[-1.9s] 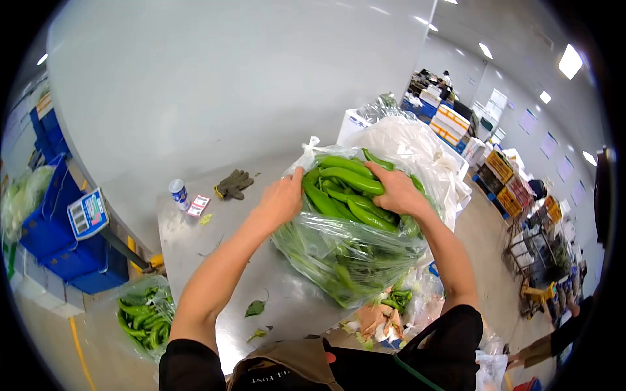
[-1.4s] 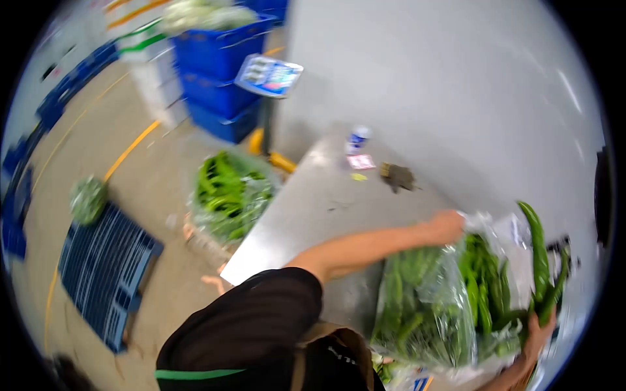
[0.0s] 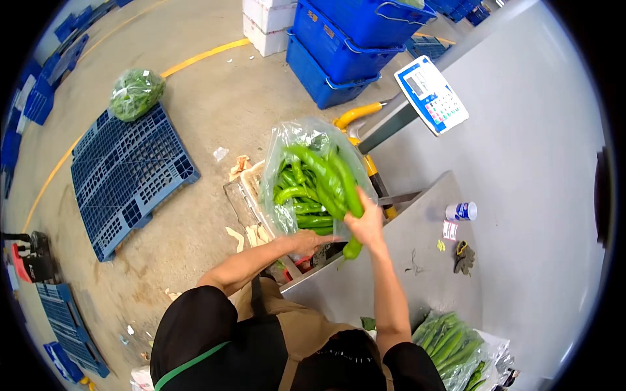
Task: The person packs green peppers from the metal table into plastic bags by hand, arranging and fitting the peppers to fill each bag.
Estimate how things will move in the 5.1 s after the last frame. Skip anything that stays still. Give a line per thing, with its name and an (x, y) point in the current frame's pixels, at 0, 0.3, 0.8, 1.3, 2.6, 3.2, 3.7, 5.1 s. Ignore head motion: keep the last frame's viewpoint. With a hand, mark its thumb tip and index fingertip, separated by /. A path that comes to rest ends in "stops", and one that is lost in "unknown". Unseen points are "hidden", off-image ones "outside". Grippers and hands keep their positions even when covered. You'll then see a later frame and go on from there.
small clear plastic bag of green peppers: (313, 184) (314, 184) (316, 181) (318, 180) (342, 173) (338, 180) stops
handful of long green peppers: (337, 191) (334, 186) (320, 182) (319, 192) hidden hidden hidden hidden
left hand: (314, 250)/(342, 239) (315, 253)/(348, 247) (317, 256)/(347, 247) (312, 251)/(327, 254) (323, 83)/(325, 89) (393, 180)/(399, 186) outside outside
right hand: (350, 212)/(357, 186) (342, 201)/(347, 184) (319, 207)/(321, 188) (321, 252)/(322, 242) (376, 223)/(376, 219) outside outside unknown

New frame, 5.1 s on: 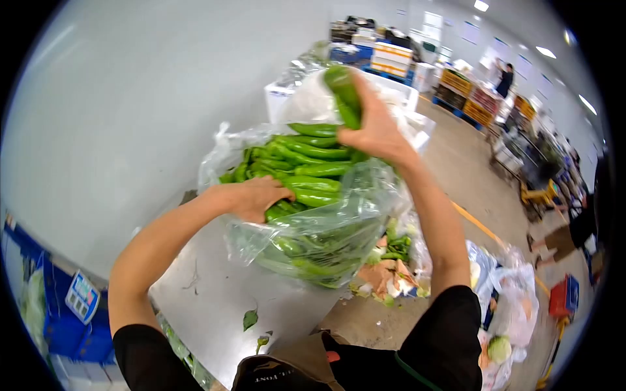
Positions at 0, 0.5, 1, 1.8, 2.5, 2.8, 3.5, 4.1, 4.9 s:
small clear plastic bag of green peppers: (184, 354) (184, 354) (184, 354) (184, 354) (184, 354) (167, 358) (165, 365) stops
handful of long green peppers: (347, 106) (410, 70) (353, 44) (105, 342) (152, 378) (150, 369) (144, 380) hidden hidden
pair of green peppers: (279, 205) (258, 141) (113, 112) (157, 367) hidden hidden hidden hidden hidden
left hand: (267, 222)/(289, 200) (246, 149)/(260, 126) (131, 144)/(117, 135) (148, 365)/(153, 364) outside (121, 386)/(122, 384) (122, 388)/outside (127, 318)/(120, 309) (266, 229)/(264, 223)
right hand: (343, 131)/(350, 72) (414, 64)/(429, 35) (452, 25)/outside (117, 326)/(98, 305) (157, 382)/(143, 371) (172, 384)/(155, 380) (148, 362)/(139, 357) (313, 178)/(318, 151) (308, 201)/(293, 165)

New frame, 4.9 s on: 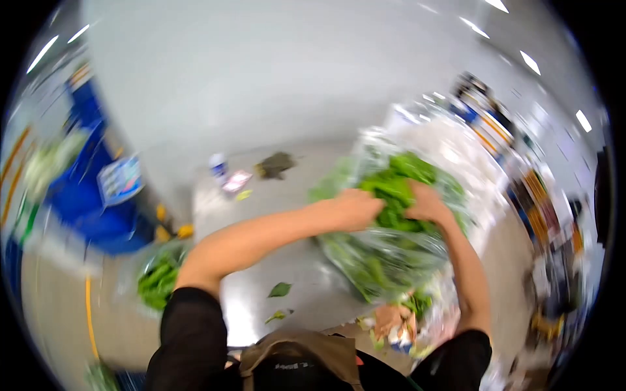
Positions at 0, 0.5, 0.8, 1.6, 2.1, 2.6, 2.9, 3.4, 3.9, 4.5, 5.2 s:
small clear plastic bag of green peppers: (156, 278) (156, 278) (156, 278) (156, 278) (156, 278) (156, 278) (156, 278) (151, 284) (133, 280) (141, 277) (152, 271)
handful of long green peppers: hidden (408, 202) (406, 190) (447, 178) (490, 129) (281, 182) (156, 254) (161, 276) (148, 276) (144, 278) hidden
pair of green peppers: hidden hidden hidden (391, 175) (363, 55) (197, 265) (163, 285) (136, 276) hidden hidden hidden
left hand: (373, 220)/(372, 215) (371, 229)/(396, 229) (375, 219)/(388, 218) (373, 178)/(391, 169) (361, 52)/(355, 35) (182, 263)/(184, 255) (154, 287)/(159, 287) (118, 256)/(126, 260) (114, 263)/(119, 261) (164, 275)/(143, 271) (174, 263)/(167, 258)
right hand: (406, 217)/(408, 183) (405, 218)/(402, 200) (409, 211)/(408, 198) (440, 186)/(438, 174) (496, 123)/(491, 97) (294, 184)/(266, 129) (154, 265)/(151, 246) (153, 284)/(156, 279) (131, 271)/(135, 257) (181, 257)/(182, 246) (183, 244)/(173, 240)

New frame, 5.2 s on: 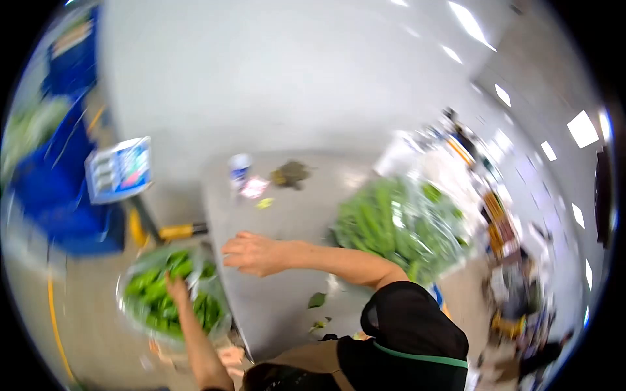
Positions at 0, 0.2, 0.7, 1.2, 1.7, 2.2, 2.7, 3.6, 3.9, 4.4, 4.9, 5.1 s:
small clear plastic bag of green peppers: (172, 293) (172, 293) (172, 293) (172, 293) (172, 293) (172, 293) (172, 293) (172, 293) (148, 319) (150, 311) (165, 305) (162, 304)
handful of long green peppers: hidden hidden hidden (431, 201) (460, 199) (503, 196) (506, 189) (213, 300) (179, 301) (167, 308) (165, 314) (165, 314)
pair of green peppers: hidden hidden hidden (432, 215) (425, 220) (462, 169) (382, 177) (155, 285) hidden hidden hidden hidden
left hand: (178, 276)/(167, 271) (170, 279)/(163, 272) (458, 203)/(463, 199) (423, 221)/(431, 215) (421, 219)/(424, 219) (463, 159)/(463, 159) (373, 200)/(366, 198) (150, 285)/(160, 291) (117, 307)/(108, 315) (116, 320)/(118, 321) (103, 315)/(112, 322) (95, 312)/(103, 313)
right hand: (246, 264)/(233, 260) (387, 206)/(386, 190) (437, 214)/(442, 203) (429, 208)/(430, 187) (454, 209)/(454, 186) (500, 207)/(508, 185) (498, 207)/(500, 186) (210, 313)/(193, 293) (171, 312)/(158, 288) (161, 323)/(146, 299) (210, 287)/(202, 282) (219, 262)/(219, 258)

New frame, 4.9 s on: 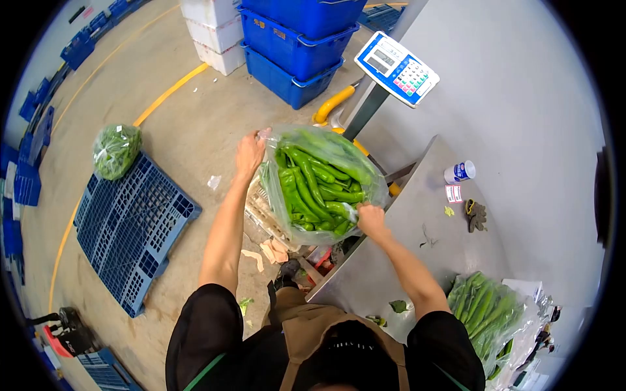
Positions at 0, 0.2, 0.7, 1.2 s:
left hand: (265, 130)/(260, 142) (262, 121)/(263, 129) (294, 200)/(276, 182) (448, 283)/(455, 271)
right hand: (362, 214)/(362, 204) (398, 211)/(400, 208) (537, 339)/(543, 333) (484, 355)/(487, 350)

